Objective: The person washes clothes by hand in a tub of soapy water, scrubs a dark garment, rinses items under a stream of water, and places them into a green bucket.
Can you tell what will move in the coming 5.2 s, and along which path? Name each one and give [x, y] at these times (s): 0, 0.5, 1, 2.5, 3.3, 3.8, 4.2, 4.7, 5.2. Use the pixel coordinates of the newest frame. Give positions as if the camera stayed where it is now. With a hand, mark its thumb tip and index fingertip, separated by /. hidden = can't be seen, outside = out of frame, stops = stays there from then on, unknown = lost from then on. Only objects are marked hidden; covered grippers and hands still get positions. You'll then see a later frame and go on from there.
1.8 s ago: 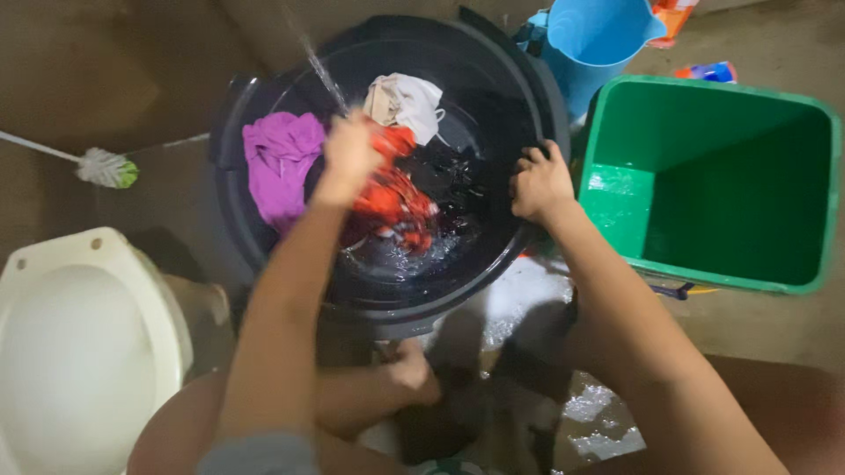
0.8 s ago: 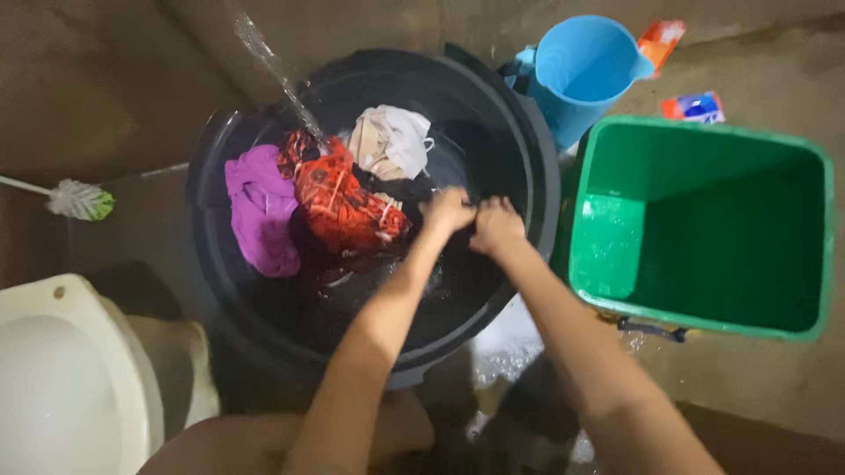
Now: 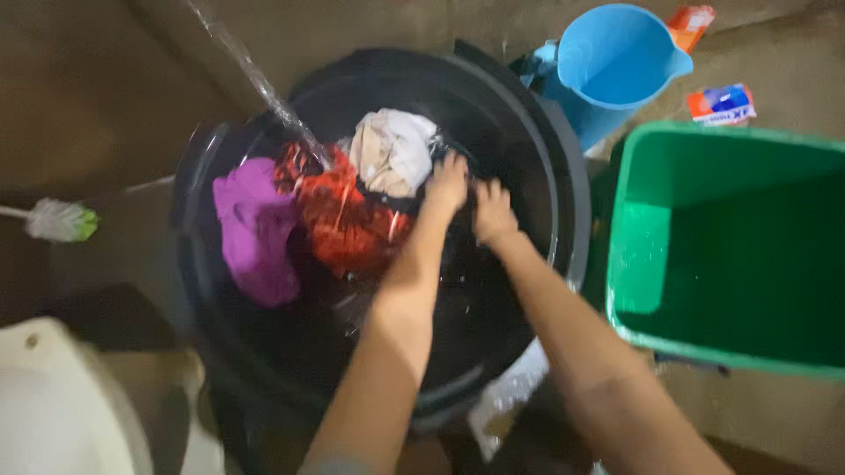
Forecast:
small black garment: [469, 195] [477, 215] [474, 179] [515, 176] [513, 202] [648, 238] [645, 274] stops
small black garment: hidden hidden hidden hidden hidden [457, 264] [469, 240] [498, 222] [483, 187]
left hand: [465, 178]/[462, 163] [484, 189]/[471, 182] [457, 140]/[446, 147] [539, 236]/[533, 191] [559, 232]/[548, 219] [555, 224]/[555, 214] [446, 212]/[444, 192] [485, 205]/[476, 178] [454, 172]/[465, 157]
right hand: [481, 213]/[482, 184] [491, 199]/[473, 202] [502, 159]/[487, 166] [508, 175]/[499, 149] [488, 195]/[502, 222] [654, 220]/[668, 206] [572, 243]/[570, 228] [487, 246]/[514, 196] [510, 199]/[521, 168]

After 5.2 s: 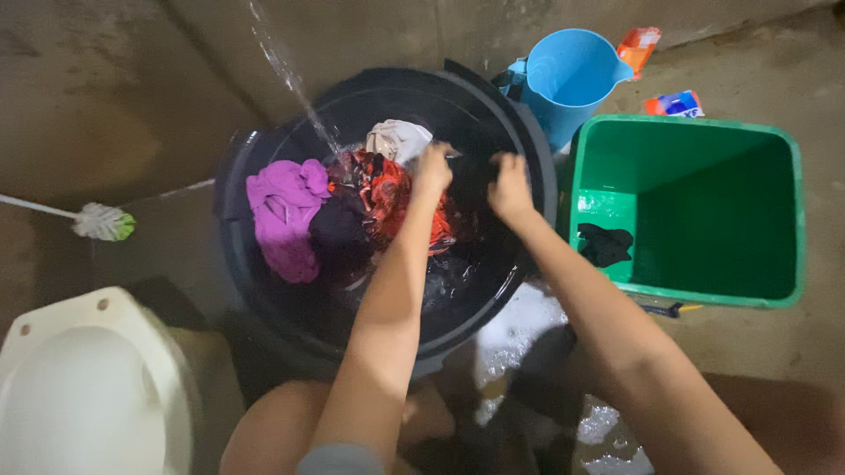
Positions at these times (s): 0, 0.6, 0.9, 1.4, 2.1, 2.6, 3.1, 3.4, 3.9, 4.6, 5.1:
small black garment: [470, 172] [458, 180] [466, 213] [467, 199] [527, 156] [491, 191] [482, 198] [480, 202] [486, 210] [495, 209] [640, 143]
left hand: [445, 163]/[454, 151] [454, 188]/[449, 165] [464, 223]/[470, 201] [469, 231]/[462, 203] [514, 209]/[487, 141] [521, 211]/[521, 179] [506, 200]/[505, 205] [500, 203]/[504, 212] [515, 209]/[511, 218] [528, 210]/[524, 217] [504, 211]/[491, 191]
right hand: [494, 184]/[501, 157] [468, 220]/[459, 197] [459, 257]/[458, 228] [465, 171]/[464, 160] [541, 116]/[547, 92] [459, 182]/[449, 176] [438, 153]/[455, 187] [437, 161]/[451, 193] [444, 168]/[459, 192] [453, 170]/[468, 192] [604, 135]/[616, 131]

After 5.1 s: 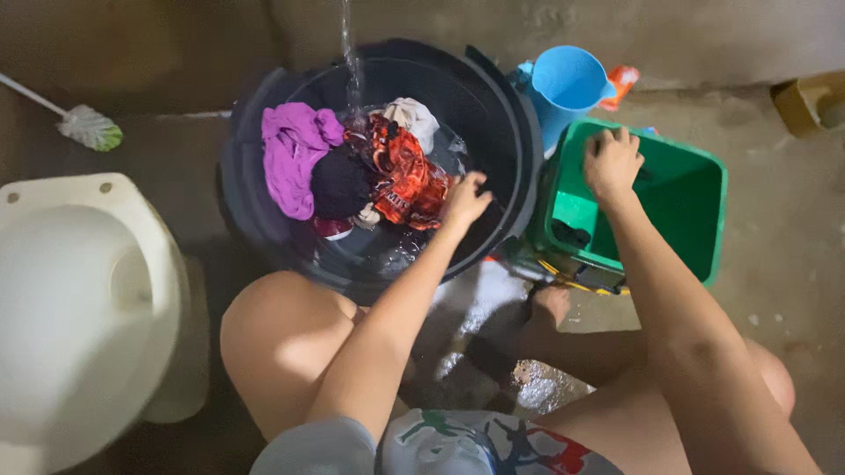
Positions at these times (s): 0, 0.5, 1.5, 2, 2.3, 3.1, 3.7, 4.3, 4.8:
red-orange patterned garment: [405, 172] [401, 179] [370, 151] stops
small black garment: [610, 156] [562, 214] stops
larger black garment: hidden [450, 202] [458, 206] [479, 118] [472, 100] [433, 163] [437, 188] [474, 155] [446, 159]
left hand: [492, 196]/[483, 177] [414, 211]/[417, 209] [461, 182]/[449, 183] [513, 46]/[494, 51] [477, 7]/[463, 4] [445, 181]/[437, 157] [427, 177]/[428, 165] [479, 125]/[468, 116] [439, 130]/[433, 126]
right hand: [587, 141]/[595, 140] [509, 175]/[509, 175] [473, 236]/[478, 199] [463, 184]/[475, 164] [494, 157]/[502, 148] [440, 204]/[446, 178] [431, 227]/[428, 224] [483, 126]/[465, 137] [454, 164]/[461, 148]

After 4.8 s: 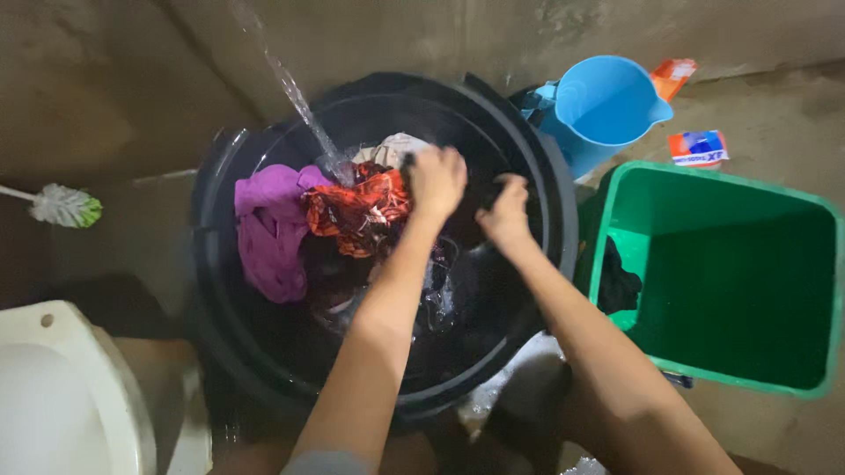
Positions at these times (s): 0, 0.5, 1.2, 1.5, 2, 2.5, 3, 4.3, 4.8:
red-orange patterned garment: [359, 208] [359, 208] [359, 208] [359, 208] [359, 208] [359, 208] [359, 208] [401, 202] [472, 176]
larger black garment: [473, 191] [471, 206] [525, 182] [518, 167] [482, 217] [517, 183] [506, 218] [642, 288] [642, 288]
left hand: [459, 165]/[451, 159] [472, 223]/[484, 197] [474, 208]/[460, 164] [491, 164]/[483, 101] [441, 186]/[487, 178] [500, 129]/[522, 129] [549, 300]/[538, 295] [416, 218]/[405, 173] [473, 82]/[465, 72]
right hand: [479, 207]/[488, 183] [480, 245]/[484, 229] [567, 156]/[555, 139] [587, 172]/[532, 150] [452, 245]/[467, 227] [528, 100]/[521, 110] [452, 192]/[459, 200] [593, 213]/[576, 209] [487, 226]/[512, 182]

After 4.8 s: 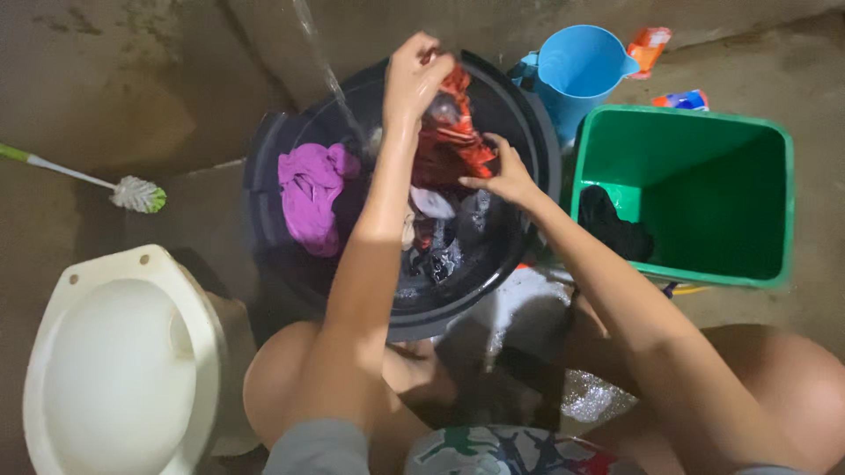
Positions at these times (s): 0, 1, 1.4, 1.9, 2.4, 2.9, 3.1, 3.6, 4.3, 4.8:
red-orange patterned garment: [449, 129] [441, 164] [456, 182] [448, 166] [464, 190] [475, 126] [455, 139] [464, 172] [494, 172] [484, 160]
left hand: [445, 61]/[438, 55] [447, 213]/[446, 211] [448, 235]/[447, 235] [461, 220]/[438, 194] [453, 231]/[438, 196] [476, 75]/[464, 43] [391, 126]/[387, 107] [423, 181]/[454, 169] [430, 174]/[457, 152] [409, 160]/[415, 130]
right hand: [470, 184]/[487, 147] [468, 193]/[456, 168] [460, 231]/[465, 208] [465, 192]/[466, 180] [472, 231]/[463, 197] [461, 168]/[466, 124] [483, 107]/[477, 104] [467, 138]/[448, 148] [520, 104]/[500, 106] [523, 107]/[513, 112]

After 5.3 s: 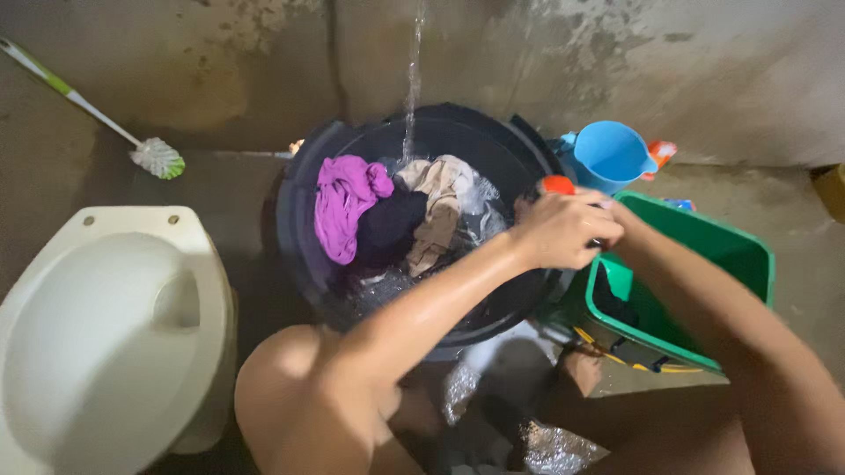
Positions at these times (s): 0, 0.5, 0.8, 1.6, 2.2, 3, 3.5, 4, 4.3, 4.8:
red-orange patterned garment: [557, 198] [493, 231] [549, 213] [607, 273] stops
grey garment: [483, 218] [483, 218] [483, 218] [483, 218] [498, 223] [538, 219] [500, 190] [467, 240] [469, 246] [520, 187]
left hand: [598, 245]/[605, 243] [524, 274]/[532, 267] [553, 223]/[559, 225] [609, 234]/[611, 238] [489, 212]/[488, 208] [565, 173]/[554, 191] [486, 157]/[477, 161] [457, 262]/[466, 247] [444, 237]/[451, 233] [529, 181]/[525, 180]
right hand: [547, 219]/[544, 217] [474, 205]/[480, 203] [546, 205]/[542, 202] [655, 261]/[652, 240] [520, 221]/[516, 219] [525, 204]/[503, 209] [525, 176]/[522, 197] [473, 277]/[473, 260] [467, 256]/[460, 248] [510, 180]/[496, 188]

